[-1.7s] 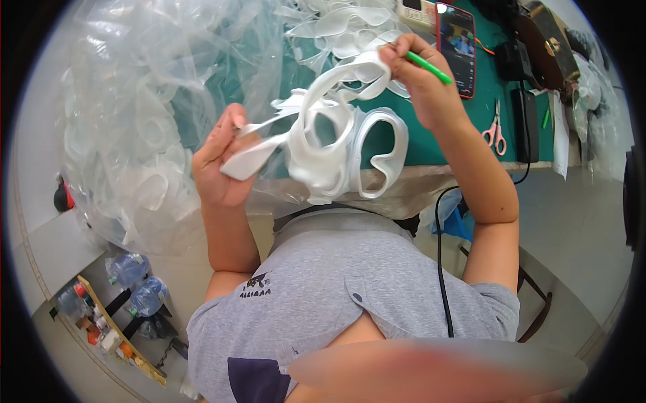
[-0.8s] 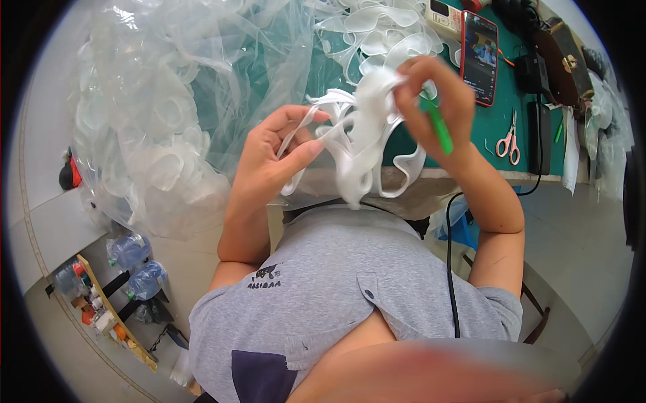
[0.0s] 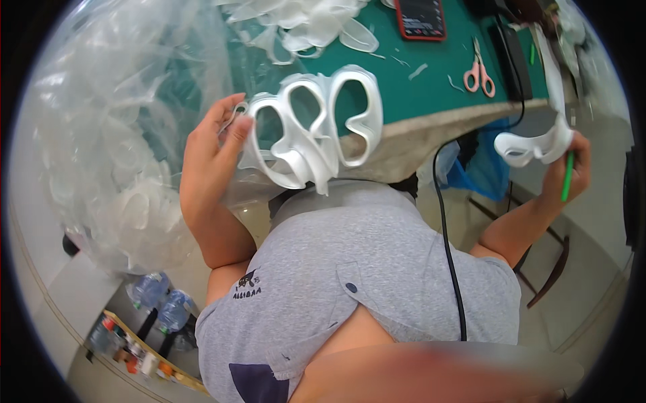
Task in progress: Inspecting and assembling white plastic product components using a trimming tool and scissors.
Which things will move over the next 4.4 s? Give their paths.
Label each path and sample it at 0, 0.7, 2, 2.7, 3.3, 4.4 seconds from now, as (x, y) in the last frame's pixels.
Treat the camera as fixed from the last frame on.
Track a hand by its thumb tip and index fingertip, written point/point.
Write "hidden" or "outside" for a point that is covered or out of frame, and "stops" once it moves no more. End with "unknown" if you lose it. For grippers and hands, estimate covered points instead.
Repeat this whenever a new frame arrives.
green-handled trimming tool: (568, 174) (498, 175) (414, 179) (508, 175) (492, 173) hidden
white goggle frame: (277, 141) (247, 138) (229, 135) (227, 137) (227, 136) (236, 139)
white goggle frame: (310, 126) (299, 134) (273, 134) (268, 133) (266, 131) (271, 133)
white goggle frame: (355, 116) (351, 119) (330, 119) (324, 120) stops
clear plastic collection bag: (442, 166) (442, 166) (427, 161) (451, 167) (455, 163) (455, 163)
left hand: (253, 128)/(247, 102) (249, 122)/(232, 84) (213, 107)/(190, 78) (209, 106)/(188, 78) (205, 109)/(186, 82) (212, 107)/(197, 82)
right hand: (562, 134)/(564, 140) (476, 173)/(487, 175) (411, 176)/(416, 175) (509, 170)/(509, 173) (494, 161)/(497, 167) (418, 156)/(423, 157)

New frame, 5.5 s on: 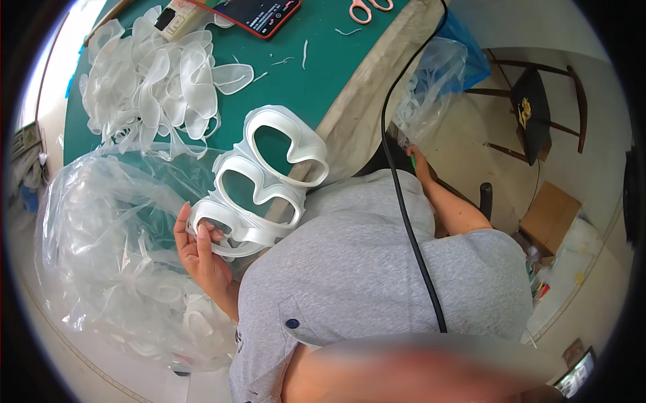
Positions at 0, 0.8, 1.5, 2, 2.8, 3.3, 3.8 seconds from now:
green-handled trimming tool: (413, 159) (387, 146) (316, 115) (278, 72) stops
clear plastic collection bag: (429, 93) (432, 85) (428, 77) (422, 81) (423, 86) (419, 92) (431, 99)
left hand: (202, 226)/(187, 207) (201, 228)/(188, 206) (198, 233)/(177, 217) (249, 288)/(238, 272) (271, 240)/(271, 217) (258, 228)/(257, 212) (251, 281)/(245, 268)
right hand: (405, 149)/(409, 154) (391, 141)/(388, 134) (290, 86)/(281, 74) (433, 70)/(439, 75) (396, 176)/(393, 169) (411, 183)/(406, 179) (446, 114)/(438, 105)

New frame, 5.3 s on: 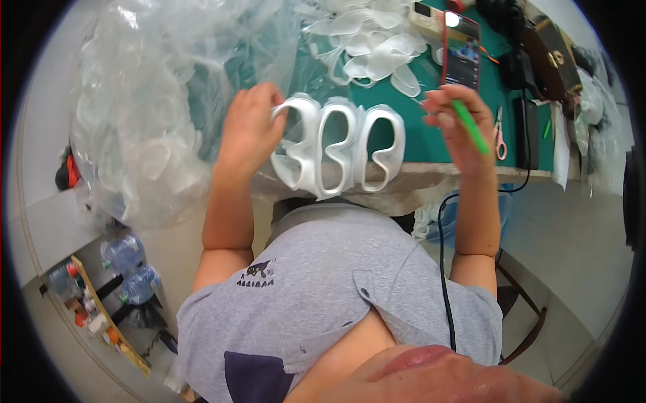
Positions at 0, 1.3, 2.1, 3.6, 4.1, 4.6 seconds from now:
green-handled trimming tool: (467, 123) (398, 141) (442, 92) (522, 75) (559, 239) (534, 214)
white goggle frame: (295, 143) (332, 127) (356, 101) (467, 69) (529, 217) hidden
white goggle frame: (336, 147) (336, 147) (336, 147) (336, 147) (337, 110) (324, 103)
translucent white plastic trim scrap: hidden hidden hidden (280, 100) (265, 114) hidden
left hand: (286, 113)/(279, 99) (345, 124)/(340, 93) (311, 74)/(340, 71) (282, 110)/(278, 87) (340, 82)/(337, 60) (334, 88)/(327, 64)
right hand: (448, 116)/(439, 90) (373, 116)/(375, 106) (393, 75)/(415, 74) (498, 42)/(499, 39) (555, 214)/(556, 208) (524, 183)/(523, 162)

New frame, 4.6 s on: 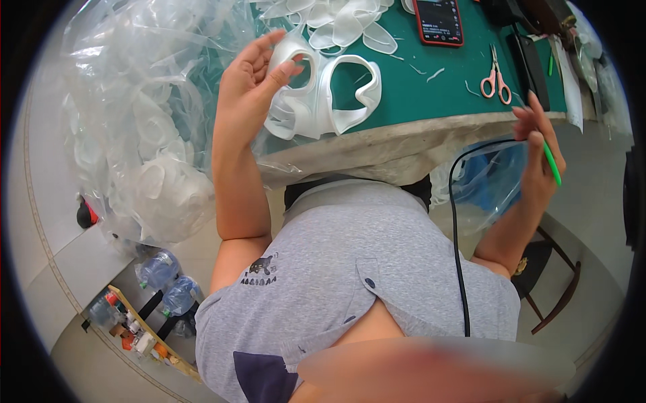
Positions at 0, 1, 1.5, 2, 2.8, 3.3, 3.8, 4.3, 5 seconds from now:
green-handled trimming tool: (551, 161) (387, 92) (442, 18) (421, 42) (504, 32) (520, 108) (441, 38) (422, 96) (479, 83)
white goggle frame: (293, 86) (314, 85) (333, 68) (354, 57) (431, 12) (461, 65) (369, 71) (325, 68) (391, 26)
white goggle frame: (350, 95) (350, 95) (350, 95) (350, 95) (350, 95) (350, 95) hidden hidden (329, 88)
translucent white plastic trim scrap: hidden hidden hidden (297, 91) (296, 95) (275, 66) stops
left hand: (297, 68)/(287, 45) (317, 77)/(306, 52) (317, 74)/(328, 36) (257, 62)/(274, 65) (296, 110)/(291, 102) (318, 90)/(302, 55) (374, 106)/(377, 83) (352, 84)/(342, 72) (320, 87)/(318, 69)
right hand: (533, 126)/(528, 102) (351, 70)/(348, 59) (387, 20)/(378, 20) (391, 18)/(405, 19) outside (486, 58)/(504, 63) (389, 26)/(404, 22) (369, 80)/(394, 69) (435, 37)/(455, 42)

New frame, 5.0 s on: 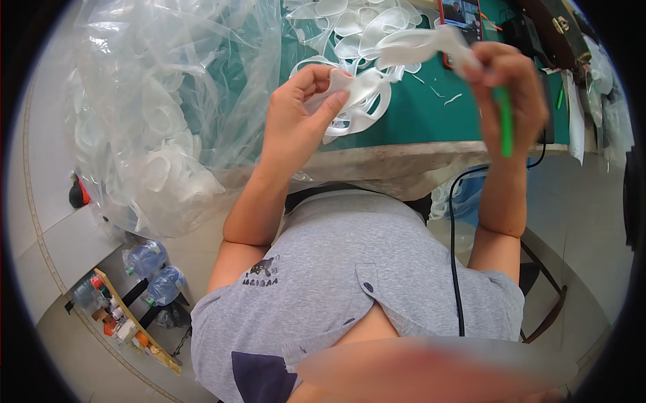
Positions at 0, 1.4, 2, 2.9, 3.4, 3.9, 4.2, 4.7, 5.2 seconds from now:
green-handled trimming tool: (505, 119) (448, 132) (445, 65) (438, 89) (433, 80) (398, 107) (567, 111) (538, 148) (468, 124)
white goggle frame: (355, 99) (355, 95) (372, 130) (370, 77) (361, 77) (356, 96) (502, 54) (486, 104) (382, 87)
translucent white plastic trim scrap: (308, 69) (308, 69) (308, 69) (314, 67) (314, 73) (314, 76) (330, 90) (389, 98) (389, 98)
left hand: (346, 96)/(346, 77) (370, 89)/(362, 68) (332, 103)/(378, 91) (271, 67)/(293, 79) (353, 117)/(359, 113) (347, 127)/(357, 126) (317, 107)/(328, 97) (389, 105)/(377, 68) (401, 100)/(403, 71)
right hand: (471, 68)/(489, 77) (406, 94)/(405, 80) (402, 62)/(393, 54) (422, 45)/(425, 33) (415, 60)/(398, 33) (374, 76)/(356, 64) (555, 60)/(554, 53) (519, 99)/(519, 93) (422, 83)/(437, 82)

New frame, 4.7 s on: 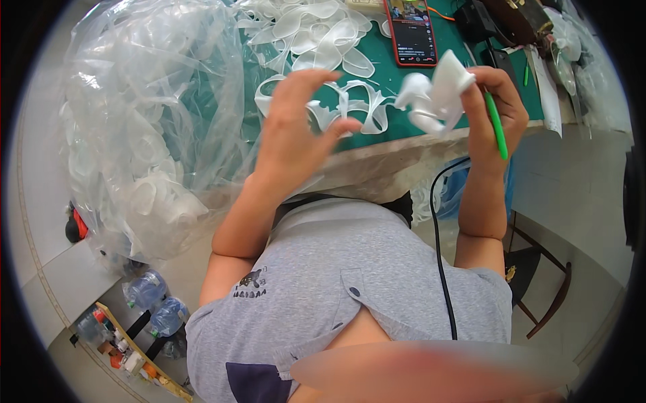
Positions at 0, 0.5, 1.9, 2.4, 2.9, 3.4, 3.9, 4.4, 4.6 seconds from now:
green-handled trimming tool: (496, 123) (417, 115) (419, 151) (425, 144) (546, 211) (510, 204) (507, 147) (482, 133) (481, 133)
white goggle frame: (436, 93) (337, 97) (369, 107) (371, 103) (496, 168) (449, 189) hidden hidden hidden
translucent white plastic trim scrap: (343, 106) (343, 106) (318, 113) (294, 78) (293, 57) hidden hidden hidden hidden
left hand: (344, 112)/(328, 80) (348, 105)/(351, 78) (317, 119)/(317, 103) (283, 65)/(276, 53) (282, 35)/(262, 8) (203, 123)/(193, 103) (127, 179)/(122, 172) (175, 184)/(166, 166) (160, 174)/(157, 166)
right hand: (466, 79)/(467, 74) (367, 85)/(381, 81) (392, 131)/(406, 131) (393, 125)/(409, 127) (534, 170)/(542, 181) (497, 191)/(506, 196) (483, 117)/(495, 127) (452, 105)/(467, 112) (450, 105)/(466, 112)

